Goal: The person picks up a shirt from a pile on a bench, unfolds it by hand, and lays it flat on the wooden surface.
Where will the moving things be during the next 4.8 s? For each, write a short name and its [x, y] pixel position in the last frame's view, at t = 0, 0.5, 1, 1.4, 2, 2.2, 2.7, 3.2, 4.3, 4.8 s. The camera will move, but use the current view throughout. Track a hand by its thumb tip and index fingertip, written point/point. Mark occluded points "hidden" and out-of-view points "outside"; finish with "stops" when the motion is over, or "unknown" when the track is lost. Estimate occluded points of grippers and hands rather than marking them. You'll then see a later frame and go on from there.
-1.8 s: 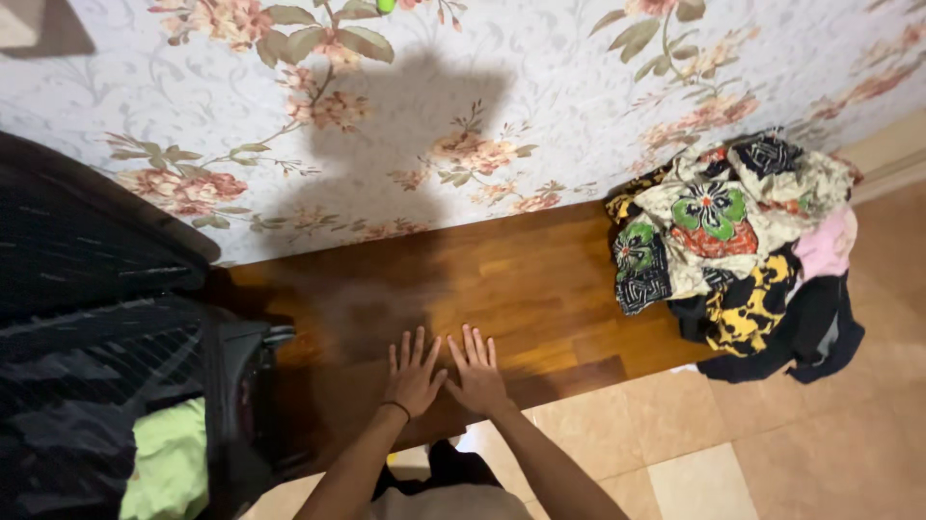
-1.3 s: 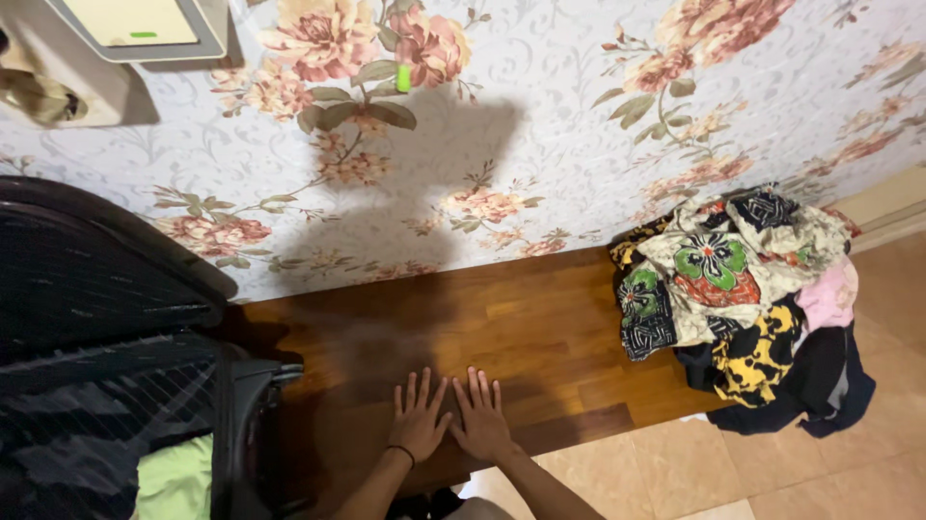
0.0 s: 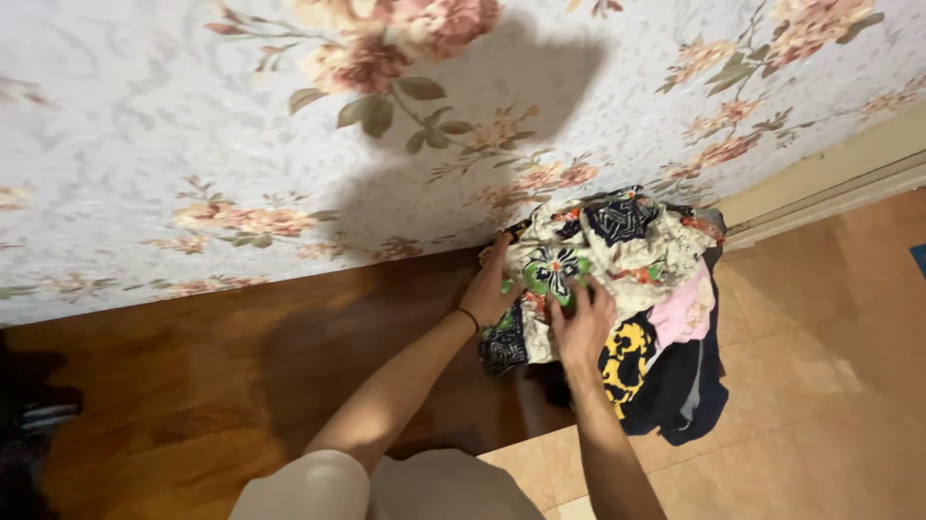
cream floral batik shirt: [582, 267] [584, 260] [577, 253] [552, 270] [540, 266] [500, 284] [396, 305] [373, 325] [297, 408] [238, 415]
black and gold patterned garment: [625, 361] [625, 361] [625, 361] [625, 361] [625, 361] [625, 361] [484, 394] [517, 311] [534, 301] [502, 284]
pale yellow garment: hidden hidden hidden hidden hidden hidden [514, 311] [610, 265] [615, 274] [593, 272]
left hand: [527, 281]/[509, 228] [488, 270]/[486, 263] [521, 264]/[494, 223] [457, 265]/[455, 259] [472, 299]/[467, 249] [433, 289]/[440, 268] [294, 289]/[291, 283] [367, 350]/[353, 312] [260, 381]/[210, 356] [249, 399]/[247, 389]
right hand: [552, 299]/[575, 279] [527, 298]/[521, 292] [514, 288]/[513, 287] [556, 271]/[609, 247] [489, 300]/[489, 294] [472, 323]/[478, 310] [468, 347]/[504, 294] [599, 263]/[634, 254] [574, 302]/[590, 266] [338, 413]/[349, 356]

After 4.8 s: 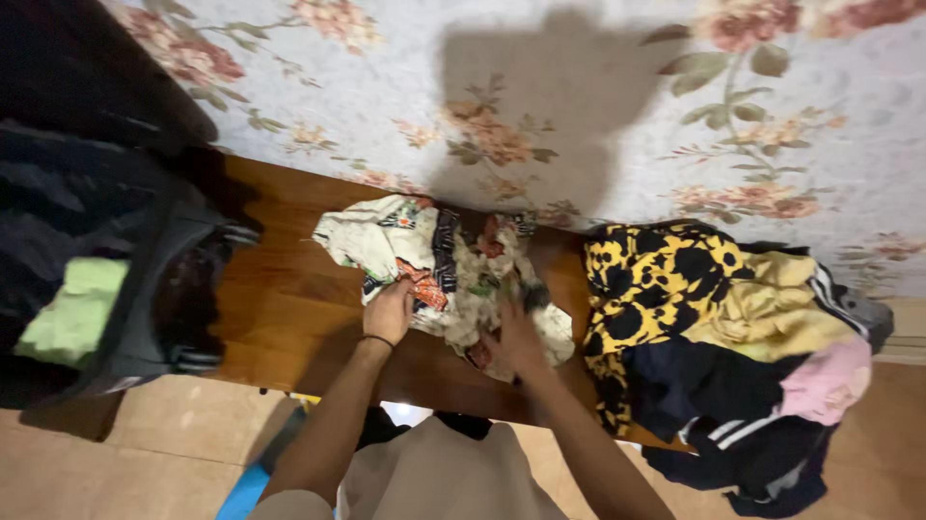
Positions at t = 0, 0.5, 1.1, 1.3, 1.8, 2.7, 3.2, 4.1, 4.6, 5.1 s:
cream floral batik shirt: [441, 277] [385, 277] [379, 282] [394, 283] [388, 262] stops
black and gold patterned garment: [654, 289] [654, 289] [597, 266] [606, 272] [586, 299] [712, 262] [710, 294] [716, 273] stops
left hand: [410, 295]/[410, 287] [329, 250]/[334, 250] [364, 293]/[360, 269] [405, 271]/[402, 251] [544, 300]/[582, 265] [685, 250]/[703, 217] [687, 316]/[705, 284] [538, 290]/[543, 261] [425, 295]/[424, 265] [384, 318]/[385, 282]
right hand: [480, 329]/[505, 284] [388, 344]/[396, 330] [550, 287]/[604, 276] [571, 298]/[635, 288] [563, 336]/[568, 328] [712, 291]/[823, 252] [729, 315]/[753, 296] [638, 276]/[685, 256] [470, 335]/[486, 301] [414, 342]/[435, 305]

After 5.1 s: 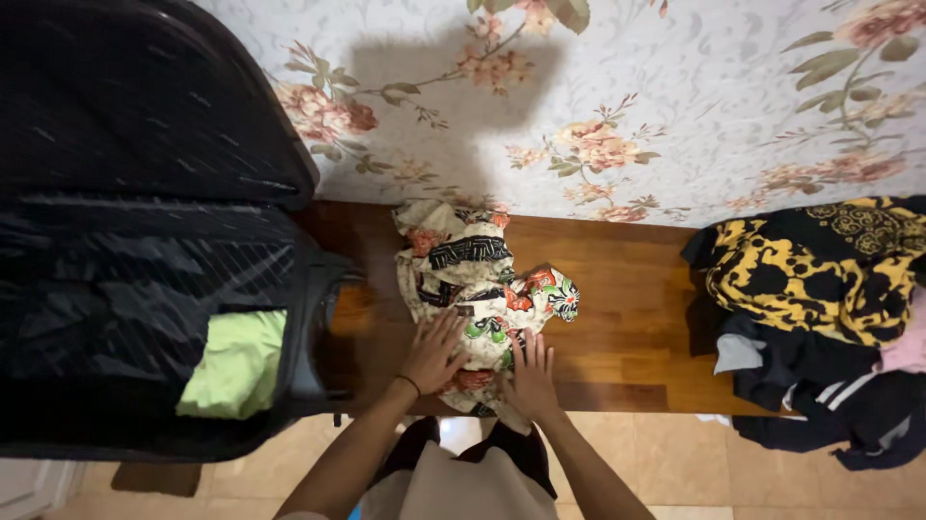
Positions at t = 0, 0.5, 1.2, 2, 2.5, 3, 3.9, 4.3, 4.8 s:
left hand: [469, 353]/[465, 317] [466, 356]/[463, 320] [470, 356]/[466, 318] [469, 355]/[465, 318] [466, 348]/[461, 313] [482, 351]/[475, 315] [489, 366]/[492, 348] [483, 362]/[486, 347] [481, 368]/[486, 356]
right hand: [498, 374]/[516, 335] [498, 371]/[513, 331] [501, 368]/[516, 330] [501, 368]/[516, 331] [498, 366]/[512, 328] [523, 369]/[529, 334] [529, 348]/[528, 335] [536, 371]/[532, 360] [539, 367]/[539, 346]

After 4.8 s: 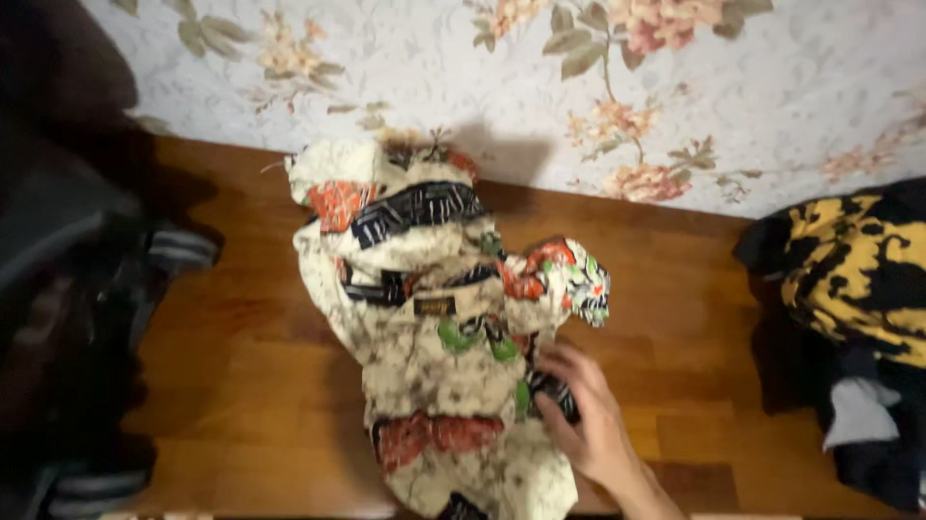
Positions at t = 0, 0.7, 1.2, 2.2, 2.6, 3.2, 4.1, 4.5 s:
cream floral batik shirt: [438, 315] [445, 392] [466, 443] [469, 428] [472, 391] [471, 405] [452, 388] [454, 407]
left hand: [443, 404]/[450, 385] [425, 273]/[404, 234] [441, 296]/[426, 290] [436, 302]/[425, 292] [463, 338]/[429, 327] [411, 255]/[403, 260] [332, 240]/[330, 230] [476, 345]/[464, 309]
right hand: [544, 402]/[544, 366] [472, 322]/[469, 284] [555, 290]/[548, 264] [572, 279]/[572, 268] [569, 274]/[562, 255] [542, 289]/[537, 260] [685, 250]/[674, 251] [507, 354]/[516, 311]

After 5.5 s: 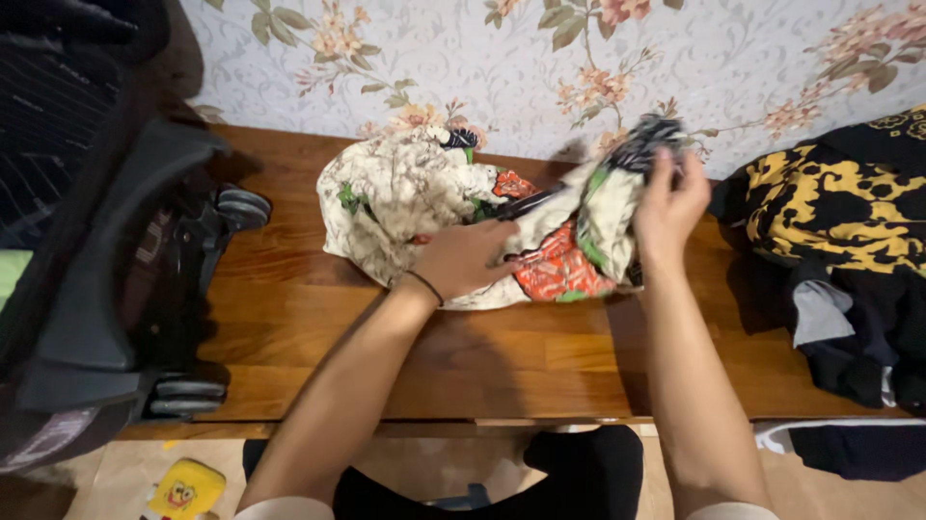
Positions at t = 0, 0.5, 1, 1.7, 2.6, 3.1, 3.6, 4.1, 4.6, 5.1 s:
cream floral batik shirt: [485, 224] [501, 244] [482, 208] [455, 204] [432, 209] [455, 221] [474, 217] [501, 236] [522, 245] [518, 258]
left hand: [519, 269]/[514, 234] [464, 222]/[459, 221] [420, 165]/[399, 135] [368, 147]/[378, 144] [511, 261]/[520, 222] [476, 195]/[479, 185] [425, 156]/[426, 152] [577, 378]/[601, 363] [574, 359]/[595, 335] [503, 276]/[492, 269]
right hand: [663, 152]/[660, 162] [743, 192]/[737, 181] [693, 183]/[673, 171] [641, 180]/[631, 174] [540, 273]/[529, 244] [561, 242]/[567, 221] [658, 185]/[654, 170] [722, 186]/[726, 177] [764, 196]/[750, 163] [764, 201]/[727, 173]

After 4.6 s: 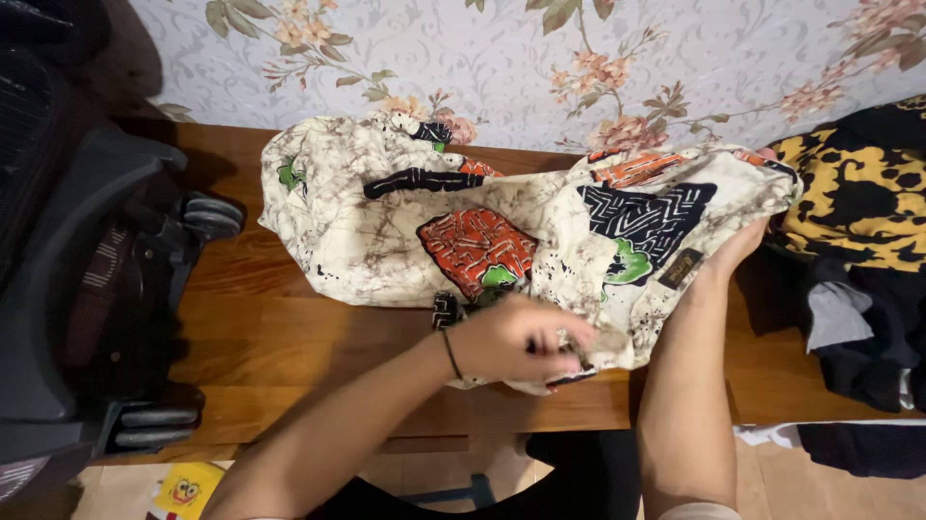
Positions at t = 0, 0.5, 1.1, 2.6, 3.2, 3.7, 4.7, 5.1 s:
cream floral batik shirt: [514, 243] [510, 256] [464, 273] [447, 311] [453, 296] [444, 301] stops
left hand: [564, 369]/[587, 343] [490, 281]/[479, 272] [448, 293]/[438, 282] [517, 190]/[502, 189] [538, 176]/[517, 166] [488, 165]/[476, 176] [491, 202]/[480, 194] [476, 167]/[482, 162]
right hand: [778, 187]/[763, 151] [778, 191]/[738, 160] [552, 271]/[553, 240] [627, 260]/[646, 246] [640, 151]/[645, 150] [598, 187]/[612, 181] [598, 193]/[604, 174] [637, 177]/[632, 184]

